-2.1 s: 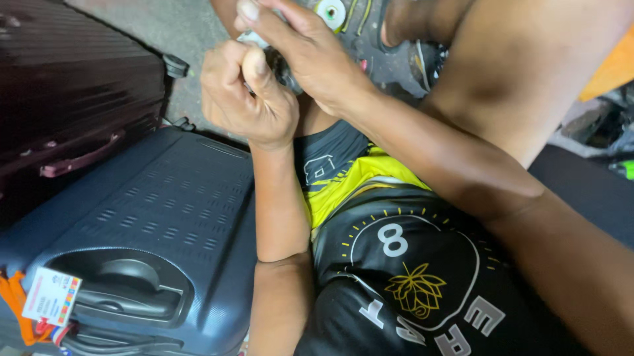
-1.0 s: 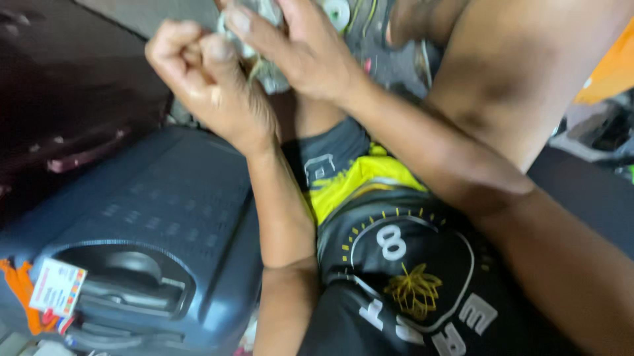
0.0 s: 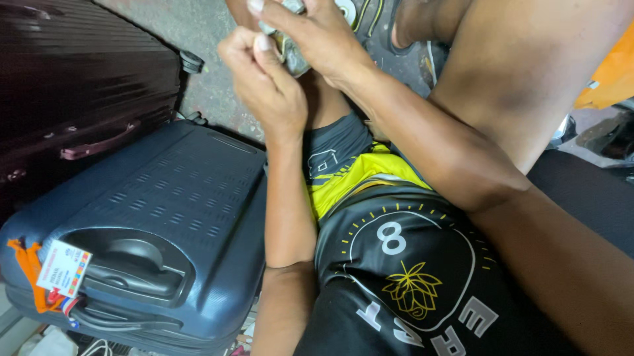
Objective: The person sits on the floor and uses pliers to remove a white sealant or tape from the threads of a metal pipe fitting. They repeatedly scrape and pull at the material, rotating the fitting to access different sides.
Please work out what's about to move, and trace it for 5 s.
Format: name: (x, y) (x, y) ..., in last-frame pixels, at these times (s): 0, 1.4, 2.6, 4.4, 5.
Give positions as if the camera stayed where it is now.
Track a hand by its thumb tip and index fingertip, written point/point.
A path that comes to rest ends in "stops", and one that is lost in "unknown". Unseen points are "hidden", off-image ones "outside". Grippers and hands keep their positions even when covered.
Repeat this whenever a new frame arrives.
small glass jar with white lid and amber residue: (288, 42) (285, 62) (310, 38) (296, 46) (294, 16)
left hand: (259, 42)/(261, 44) (273, 77)/(284, 94) (251, 91)/(252, 92) (292, 58)/(277, 44) (247, 41)/(266, 24)
right hand: (259, 4)/(259, 1) (260, 43)/(263, 48) (317, 7)/(304, 12) (283, 20)/(299, 17) unknown

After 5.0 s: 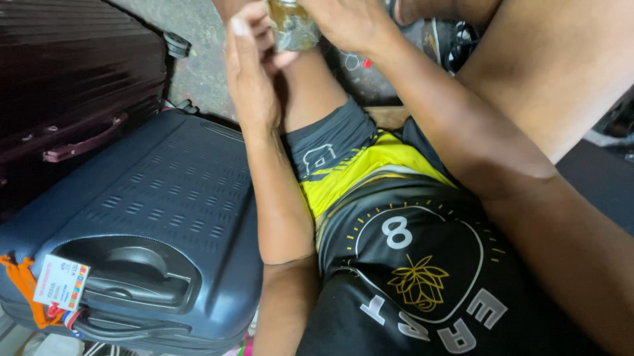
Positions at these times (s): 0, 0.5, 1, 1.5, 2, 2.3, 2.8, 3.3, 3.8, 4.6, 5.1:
left hand: (241, 26)/(260, 4) outside outside outside outside outside outside outside outside outside outside

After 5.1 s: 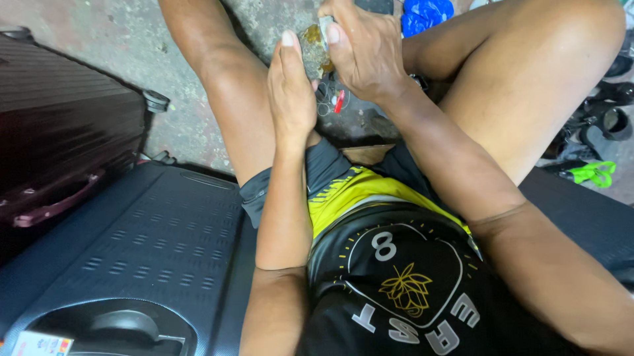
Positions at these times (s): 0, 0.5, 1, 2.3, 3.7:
small glass jar with white lid and amber residue: (314, 47) (310, 46) (311, 56) (350, 49) hidden
left hand: (284, 39)/(307, 42) (300, 53)/(297, 38) (298, 59)/(298, 50) (315, 54)/(305, 22) (260, 61)/(263, 60)
right hand: (328, 27)/(325, 17) (332, 18)/(334, 17) (328, 16)/(322, 42) (355, 56)/(348, 6) outside

